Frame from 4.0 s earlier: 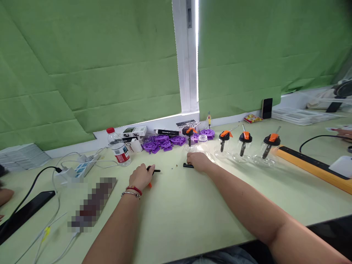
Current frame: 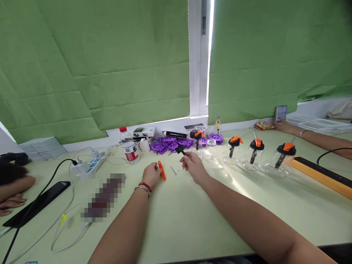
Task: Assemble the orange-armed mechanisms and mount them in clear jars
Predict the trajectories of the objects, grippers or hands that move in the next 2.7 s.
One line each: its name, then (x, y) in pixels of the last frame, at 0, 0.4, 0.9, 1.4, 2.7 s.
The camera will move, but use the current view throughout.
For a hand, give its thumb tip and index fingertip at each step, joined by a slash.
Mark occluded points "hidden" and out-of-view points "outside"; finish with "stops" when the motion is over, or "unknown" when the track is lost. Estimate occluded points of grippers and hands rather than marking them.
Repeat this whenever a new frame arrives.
black pump head with stem: (181, 150) (180, 150) (179, 151) (168, 161) (147, 177)
left hand: (161, 170)/(160, 166) (162, 172)/(164, 167) (155, 172)/(157, 166) (168, 163)/(165, 153) (145, 168)/(141, 166)
right hand: (184, 157)/(183, 155) (183, 157)/(183, 156) (183, 158)/(182, 157) (177, 166)/(173, 164) (195, 139)/(192, 135)

